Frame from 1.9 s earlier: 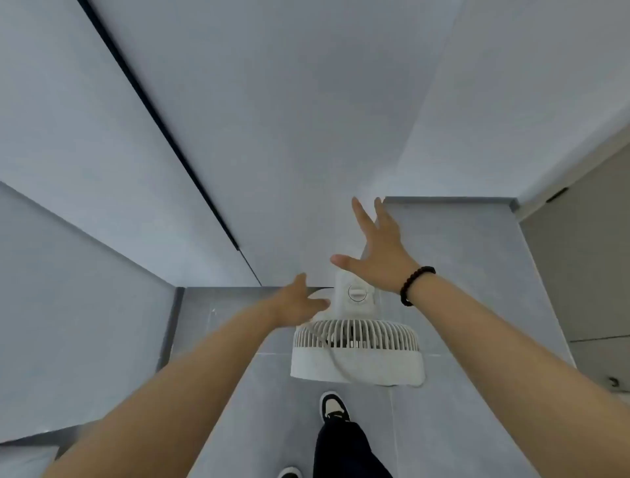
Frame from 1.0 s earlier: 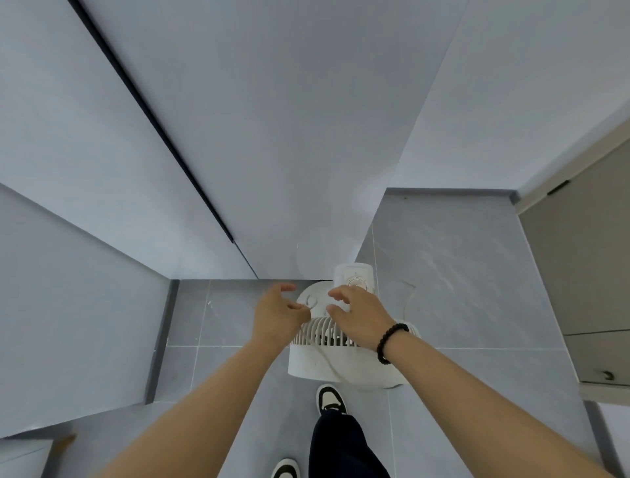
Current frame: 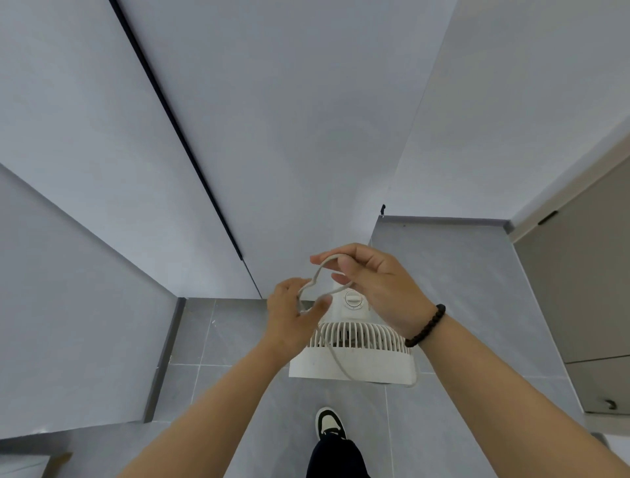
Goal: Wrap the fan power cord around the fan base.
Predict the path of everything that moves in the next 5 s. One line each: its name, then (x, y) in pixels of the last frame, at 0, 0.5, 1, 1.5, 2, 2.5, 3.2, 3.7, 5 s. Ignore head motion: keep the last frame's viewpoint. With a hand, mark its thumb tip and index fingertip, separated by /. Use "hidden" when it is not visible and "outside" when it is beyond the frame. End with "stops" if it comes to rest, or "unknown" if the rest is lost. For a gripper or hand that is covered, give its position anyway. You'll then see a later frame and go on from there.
white fan power cord: (327, 271) (364, 300) (339, 289) (379, 253) (411, 229) (414, 248) (339, 314) (343, 306) (366, 312)
left hand: (331, 295)/(323, 284) (332, 319)/(315, 326) (324, 239)/(327, 238) (348, 267)/(334, 239) (434, 358)/(377, 281) (320, 291)/(316, 283) (330, 244)/(343, 261) (342, 260)/(332, 247) (359, 281)/(350, 298)
right hand: (338, 258)/(321, 262) (403, 252)/(390, 253) (301, 322)/(314, 282) (349, 230)/(346, 257) (414, 183)/(386, 210) (446, 198)/(418, 228) (319, 334)/(355, 233) (319, 334)/(332, 270) (342, 292)/(341, 297)

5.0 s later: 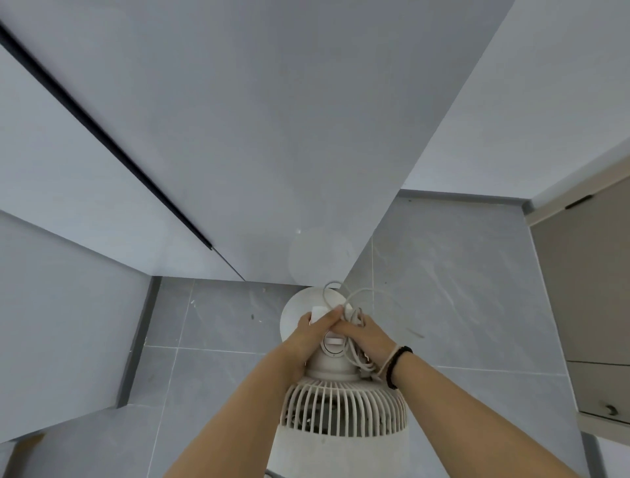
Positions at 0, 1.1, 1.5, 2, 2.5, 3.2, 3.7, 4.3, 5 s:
white pedestal fan: (340, 396) outside outside outside hidden outside outside outside outside
white fan power cord: (354, 335) (263, 393) outside outside outside outside outside outside outside
left hand: (347, 307)/(335, 316) (232, 366)/(253, 379) outside outside outside outside outside outside outside
right hand: (324, 320)/(324, 318) (213, 394)/(224, 383) outside outside outside outside outside outside outside

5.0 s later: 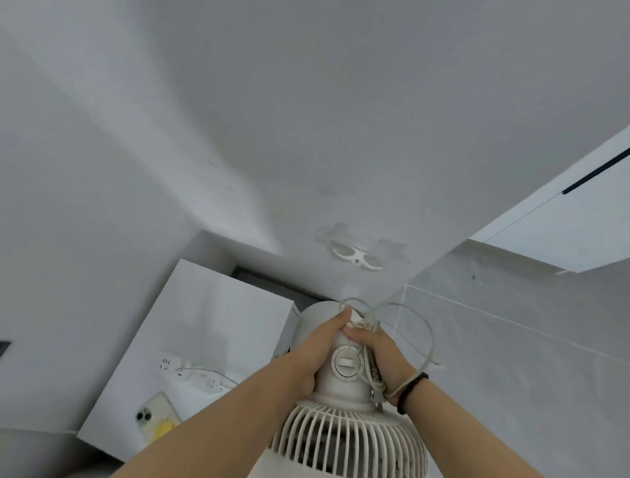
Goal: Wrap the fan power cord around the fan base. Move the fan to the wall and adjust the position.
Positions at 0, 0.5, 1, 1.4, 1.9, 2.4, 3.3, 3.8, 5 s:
white pedestal fan: (346, 422) (338, 413) (339, 394) (343, 394) (347, 383) (357, 364) (345, 430) outside (365, 427)
white fan power cord: (374, 345) (369, 347) (369, 327) (377, 325) (378, 332) (389, 345) (424, 402) outside (476, 473)
left hand: (353, 310)/(366, 339) (353, 311)/(361, 343) (358, 295)/(361, 324) (368, 287)/(360, 317) (366, 293)/(353, 321) (362, 324)/(363, 341) (333, 433)/(334, 392) outside (339, 466)/(294, 410)
right hand: (341, 327)/(331, 335) (339, 329)/(331, 331) (343, 307)/(334, 316) (351, 304)/(339, 311) (354, 308)/(337, 317) (360, 323)/(345, 329) (401, 392)/(404, 394) outside/(455, 477) (451, 474)/(471, 463)

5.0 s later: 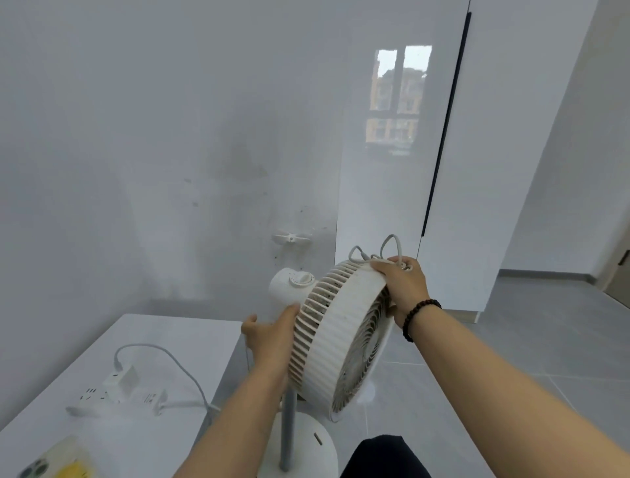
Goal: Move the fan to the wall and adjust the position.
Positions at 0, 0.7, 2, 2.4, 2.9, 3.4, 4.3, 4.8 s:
white pedestal fan: (325, 330) (325, 307) (342, 296) (345, 288) (346, 287) (339, 282) stops
white fan power cord: (386, 252) (370, 233) (348, 224) (348, 220) (324, 231) (275, 220) (227, 273) (203, 284)
left hand: (300, 303)/(256, 313) (294, 292)/(291, 300) (307, 292)/(297, 293) (311, 280)/(293, 275) (308, 271)/(305, 273) (298, 270)/(291, 270) (243, 259)/(256, 257) (235, 257)/(244, 254)
right hand: (373, 261)/(385, 259) (363, 242)/(365, 243) (350, 227)/(357, 231) (354, 223)/(359, 225) (331, 212)/(328, 217) (272, 196)/(269, 206) (282, 251)/(273, 252) (296, 260)/(302, 256)

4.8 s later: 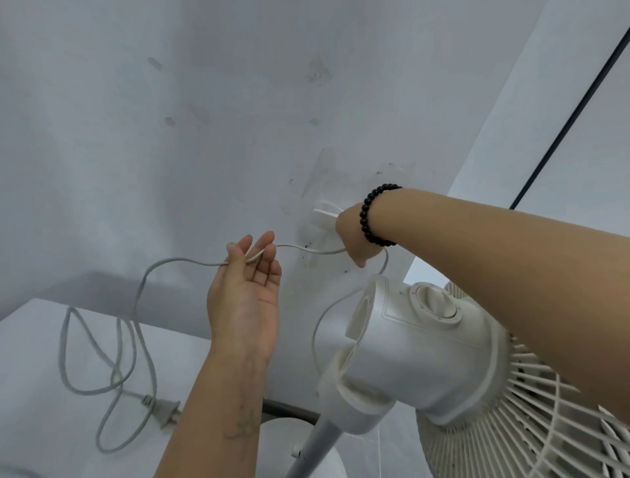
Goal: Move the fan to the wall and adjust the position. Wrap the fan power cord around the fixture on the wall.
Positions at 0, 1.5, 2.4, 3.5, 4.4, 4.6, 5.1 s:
white fan power cord: (157, 291) (228, 287) (252, 297) (271, 298) (259, 283) (247, 288) (256, 291)
left hand: (235, 241)/(255, 235) (323, 298)/(334, 303) (315, 285)/(328, 289) (332, 286)/(340, 293) (328, 278)/(335, 299) (325, 260)/(331, 272) (366, 265)/(379, 262)
right hand: (353, 263)/(366, 257) (335, 242)/(340, 235) (307, 211)/(313, 208) (344, 193)/(349, 195) (396, 249)/(355, 202) (387, 252)/(358, 210) (371, 221)/(371, 227)

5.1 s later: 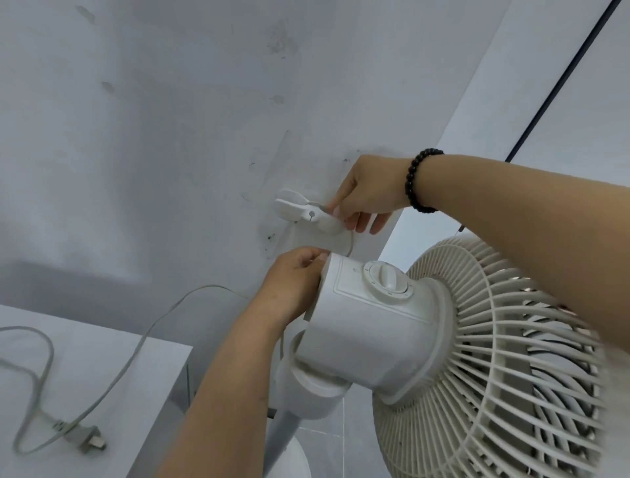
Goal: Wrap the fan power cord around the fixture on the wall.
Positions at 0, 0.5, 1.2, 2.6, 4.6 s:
white fan power cord: (207, 287) (209, 279) (213, 277) (220, 252) (207, 279)
left hand: (328, 259)/(342, 257) (327, 260)/(316, 243) (322, 266)/(337, 258) (319, 239)/(310, 260) (286, 228)/(298, 226)
right hand: (335, 214)/(335, 219) (326, 209)/(338, 219) (333, 208)/(357, 208) (329, 219)/(354, 219) (339, 213)/(349, 225)

